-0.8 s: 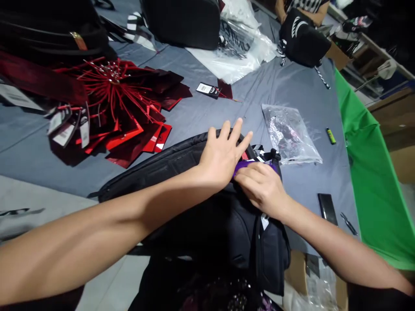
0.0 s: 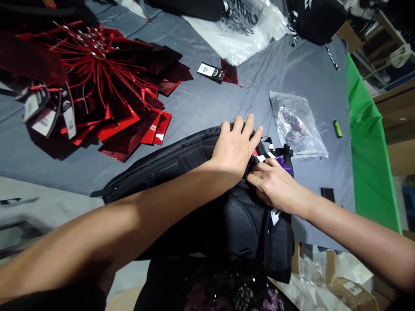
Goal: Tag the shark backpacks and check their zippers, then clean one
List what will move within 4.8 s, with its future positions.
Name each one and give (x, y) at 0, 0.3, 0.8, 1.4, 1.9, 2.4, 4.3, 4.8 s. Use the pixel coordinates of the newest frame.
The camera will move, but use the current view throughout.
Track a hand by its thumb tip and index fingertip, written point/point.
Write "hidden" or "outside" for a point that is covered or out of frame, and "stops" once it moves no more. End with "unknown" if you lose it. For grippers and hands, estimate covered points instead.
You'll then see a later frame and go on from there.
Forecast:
black shark backpack: (207, 203) (208, 203) (209, 200) (205, 199) (206, 228) (216, 224) hidden (202, 219)
purple cloth: (279, 164) (268, 166) (264, 157) (270, 159) (270, 179) (265, 180) (262, 147) (225, 146)
left hand: (246, 149)/(262, 128) (251, 156)/(264, 128) (249, 149)/(260, 129) (256, 156)/(261, 128) (223, 178)/(252, 128) (211, 167)/(251, 135) unknown
right hand: (251, 183)/(251, 187) (267, 183)/(259, 176) (251, 180)/(248, 185) (249, 177)/(243, 182) (229, 204)/(231, 202) (230, 199)/(231, 195) (262, 167)/(270, 169) (213, 166)/(208, 165)

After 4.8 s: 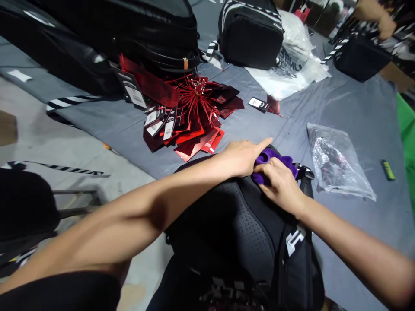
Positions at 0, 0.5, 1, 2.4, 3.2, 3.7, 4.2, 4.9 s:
black shark backpack: (240, 226) (241, 221) (238, 225) (237, 219) (246, 207) (248, 204) stops
purple cloth: (274, 164) (276, 168) (279, 171) (287, 173) (289, 177) stops
left hand: (254, 165)/(271, 139) (248, 163)/(271, 139) (256, 164)/(270, 140) (251, 165)/(268, 139) (247, 163)/(270, 142) stops

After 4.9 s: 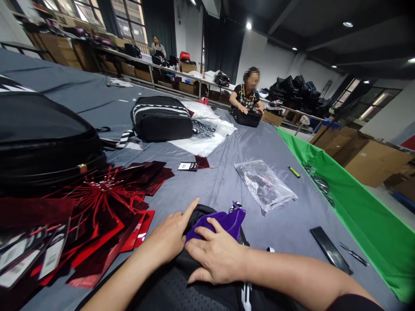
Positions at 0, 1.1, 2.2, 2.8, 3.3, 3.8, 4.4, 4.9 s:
black shark backpack: (191, 283) (192, 297) (199, 307) outside outside outside outside (199, 291)
purple cloth: (220, 225) (222, 224) (224, 222) (229, 221) (226, 223) (226, 224) (256, 219) (262, 237)
right hand: (184, 290)/(185, 250) (185, 287)/(189, 253) (181, 285)/(194, 254) (193, 275)/(193, 257) (192, 274)/(190, 255) (195, 272)/(193, 257) (268, 218)/(260, 209) (268, 204)/(269, 197)

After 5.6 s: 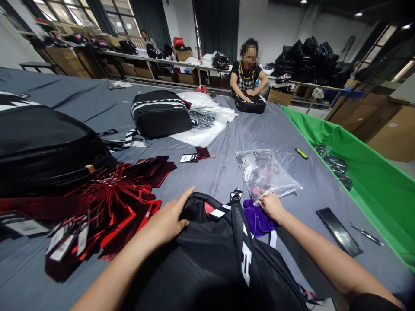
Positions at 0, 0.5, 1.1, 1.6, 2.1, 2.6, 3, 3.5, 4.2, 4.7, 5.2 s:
black shark backpack: (211, 263) (206, 286) outside outside outside (201, 296) (199, 295) (201, 288) (207, 253) outside hidden
small black card: hidden (279, 194) outside (186, 266) (180, 266) (198, 212) hidden hidden hidden hidden hidden
left hand: (186, 220)/(192, 187) (196, 232)/(208, 197) outside/(189, 284) (191, 289)/(193, 272) (166, 253)/(184, 227) (175, 254)/(179, 231) (166, 257)/(154, 219) (167, 245)/(153, 219) (173, 241)/(160, 218) unknown
right hand: (259, 200)/(256, 194) (282, 198)/(282, 200) (232, 303)/(204, 308) (201, 279)/(202, 282) (207, 261)/(189, 266) (206, 219)/(208, 225) (190, 233)/(187, 242) (183, 224)/(181, 226) (241, 221)/(234, 227) unknown

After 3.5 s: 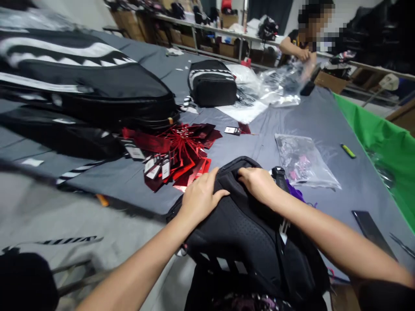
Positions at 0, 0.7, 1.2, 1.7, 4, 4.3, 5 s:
black shark backpack: (243, 229) (245, 209) (256, 240) hidden hidden hidden hidden
black shark backpack: (81, 79) (81, 79) (81, 79) (81, 79) (205, 186) (252, 247) (265, 231)
left hand: (226, 190)/(218, 169) (232, 188)/(220, 170) (309, 231)/(271, 165) unknown
right hand: (239, 179)/(236, 181) (281, 193)/(271, 197) outside (310, 172)/(309, 163) (301, 188)/(280, 179) (304, 189)/(299, 185) (302, 193)/(309, 171)

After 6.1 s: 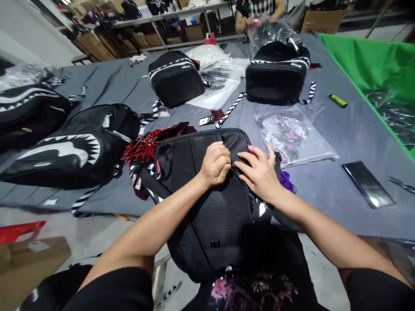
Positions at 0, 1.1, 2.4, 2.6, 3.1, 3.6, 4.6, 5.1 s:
black shark backpack: (211, 199) (202, 187) (202, 185) (202, 190) (202, 189) (203, 185) (201, 183) (203, 193)
purple cloth: (287, 182) (280, 180) (287, 195) (291, 198) (269, 178) (259, 177) (264, 173) (262, 182)
left hand: (230, 167)/(231, 166) (238, 176)/(235, 177) (239, 179)/(235, 177) (235, 178)/(235, 178) (229, 181)/(234, 178) (237, 178)/(240, 177) (242, 180)/(240, 177) (234, 180)/(238, 179)
right hand: (240, 171)/(234, 163) (277, 186)/(277, 179) (297, 203)/(307, 192) (296, 192)/(299, 194) (270, 175)/(270, 172) (250, 189)/(246, 184) (247, 182)/(244, 180) (255, 196)/(248, 187)

